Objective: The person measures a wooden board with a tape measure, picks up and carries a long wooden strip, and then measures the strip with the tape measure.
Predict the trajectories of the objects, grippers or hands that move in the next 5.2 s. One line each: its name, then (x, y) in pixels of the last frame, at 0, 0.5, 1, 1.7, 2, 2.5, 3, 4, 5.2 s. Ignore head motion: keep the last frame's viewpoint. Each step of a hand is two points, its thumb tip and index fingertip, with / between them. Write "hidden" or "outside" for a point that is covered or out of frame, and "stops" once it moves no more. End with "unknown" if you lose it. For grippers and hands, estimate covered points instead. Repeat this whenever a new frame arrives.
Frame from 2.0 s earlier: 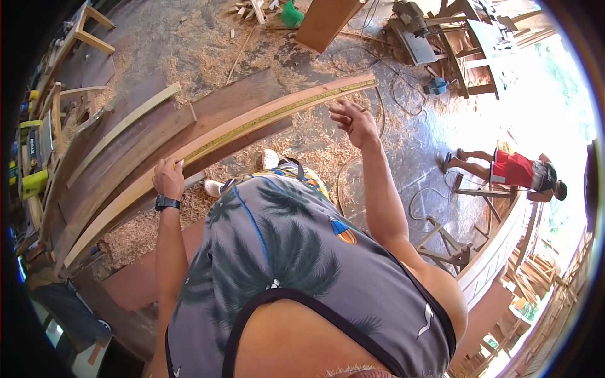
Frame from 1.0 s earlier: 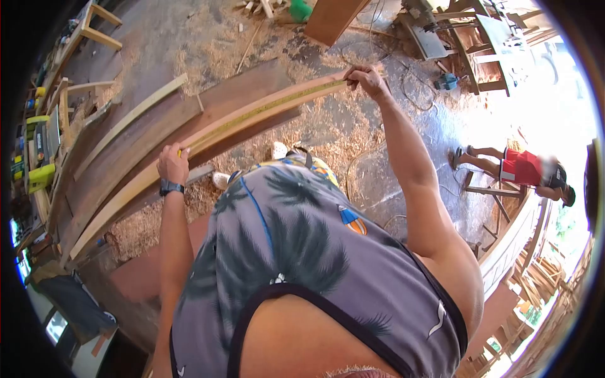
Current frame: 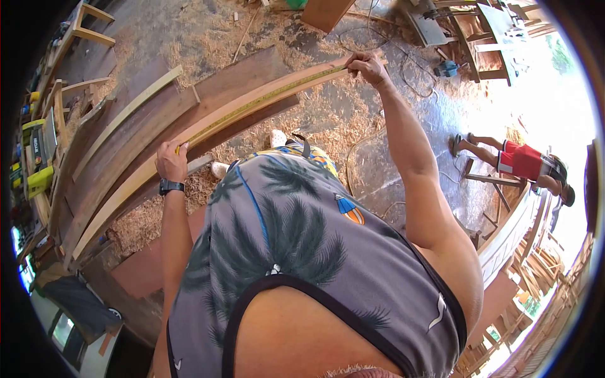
yellow tape measure: (255, 103) (255, 102) (254, 102) (253, 103) (254, 103) (257, 101) (253, 98) (238, 108) (232, 112)
left hand: (185, 145)/(181, 144) (185, 145)/(181, 144) (185, 145)/(181, 144) (185, 145)/(181, 144) (184, 145)/(181, 144) (184, 145)/(181, 144) (173, 148)/(170, 148) (154, 164)/(150, 162) (147, 168)/(144, 167)
right hand: (351, 65)/(348, 66) (347, 67)/(343, 67) (347, 68)/(342, 68) (347, 68)/(343, 69) (348, 68)/(344, 69) (350, 58)/(345, 59) (356, 57)/(351, 50) (345, 66)/(340, 59) (336, 67)/(331, 60)

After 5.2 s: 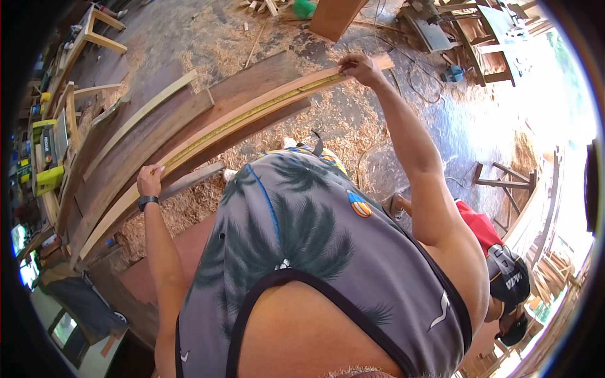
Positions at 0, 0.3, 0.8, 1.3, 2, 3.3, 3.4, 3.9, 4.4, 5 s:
yellow tape measure: (246, 114) (244, 116) (241, 117) (241, 118) (242, 121) (235, 122) stops
right hand: (345, 72)/(340, 65) (345, 72)/(340, 65) (343, 72)/(340, 65) (343, 70)/(340, 64) (288, 101)/(289, 98) (289, 101)/(285, 100) stops

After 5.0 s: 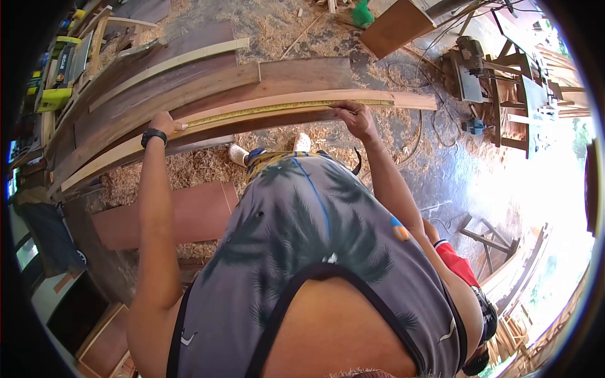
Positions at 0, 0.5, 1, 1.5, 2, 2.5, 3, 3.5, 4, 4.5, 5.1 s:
yellow tape measure: (278, 107) (277, 107) (277, 107) (287, 106) (310, 104) (324, 100) stops
left hand: (184, 127)/(170, 122) (183, 127)/(169, 121) (184, 125)/(169, 122) (185, 125)/(174, 124) (216, 117)/(212, 114) (233, 112)/(228, 109) stops
right hand: (338, 111)/(334, 107) (333, 112)/(330, 108) (333, 112)/(330, 107) (338, 110)/(336, 105) (400, 100)/(400, 91) (409, 99)/(408, 91) (408, 99)/(406, 90) (412, 94)/(408, 87) (408, 101)/(402, 100) stops

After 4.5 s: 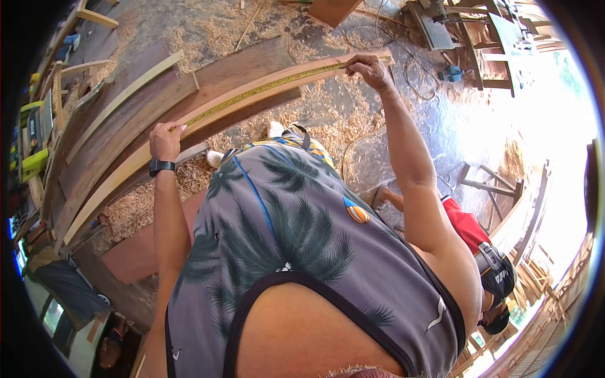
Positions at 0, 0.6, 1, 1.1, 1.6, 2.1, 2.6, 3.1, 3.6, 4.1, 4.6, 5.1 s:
yellow tape measure: (261, 89) (259, 88) (256, 86) (252, 84) (228, 106) (225, 105) (224, 104) (224, 106) (226, 103) (218, 107) (215, 109) (213, 111)
pencil: (348, 61) (348, 63) hidden hidden hidden hidden hidden hidden (327, 49) (271, 86) (268, 87) (265, 91)
left hand: (182, 126)/(177, 125) (182, 126)/(178, 125) (169, 132)/(165, 131) (161, 137)/(157, 136) (142, 156)/(139, 155) (141, 154)/(138, 152) (141, 153)/(138, 153) (143, 152)/(135, 156) (143, 152)/(131, 154) stops
right hand: (353, 65)/(347, 66) (353, 64)/(347, 66) (370, 46)/(369, 40) (368, 49)/(366, 41) (339, 66)/(336, 59) (341, 63)/(337, 57) (339, 64)/(336, 58) (337, 65)/(335, 58) (332, 59)/(331, 53) (273, 89)/(270, 88) (270, 90)/(268, 89) (270, 93)/(267, 92)

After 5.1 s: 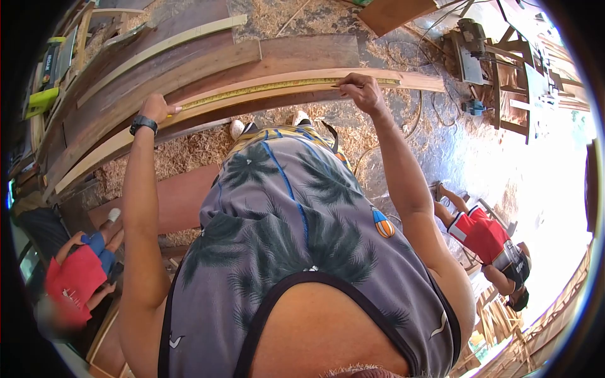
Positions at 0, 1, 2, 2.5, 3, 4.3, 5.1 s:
yellow tape measure: (280, 85) (280, 84) (228, 94) (216, 99) (214, 100) (202, 105) (225, 98)
pencil: (340, 82) (345, 80) (347, 63) (348, 66) (348, 71) hidden hidden
left hand: (178, 110)/(163, 110) (179, 109)/(164, 109) (138, 126)/(133, 129) (133, 129)/(127, 132) (134, 128)/(129, 129) (129, 132)/(121, 133) (130, 131)/(129, 128)
right hand: (345, 86)/(341, 83) (350, 83)/(346, 82) (345, 74)/(343, 64) (343, 82)/(341, 72) (343, 82)/(343, 72) (349, 78)/(349, 71) (337, 77)/(339, 73)

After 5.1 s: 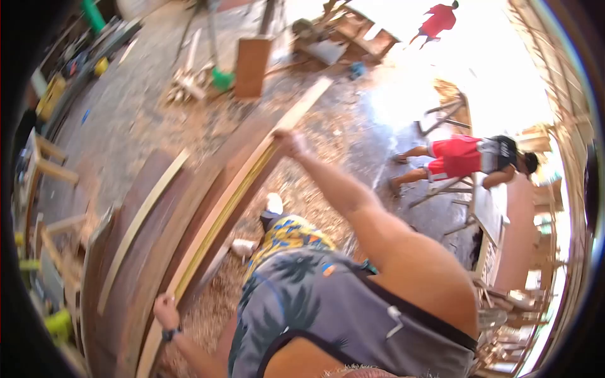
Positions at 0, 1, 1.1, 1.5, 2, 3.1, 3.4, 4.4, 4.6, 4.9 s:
yellow tape measure: (225, 214) (276, 137) (287, 127) (294, 118) (290, 119) (283, 129) stops
left hand: (171, 299)/(168, 298) (220, 210)/(215, 212) (236, 190)/(230, 193) (252, 168)/(245, 172) stops
right hand: (275, 139)/(273, 135) (320, 96)/(319, 88) (328, 88)/(328, 79) (331, 85)/(330, 75) (327, 86)/(328, 75) (317, 94)/(313, 98) stops

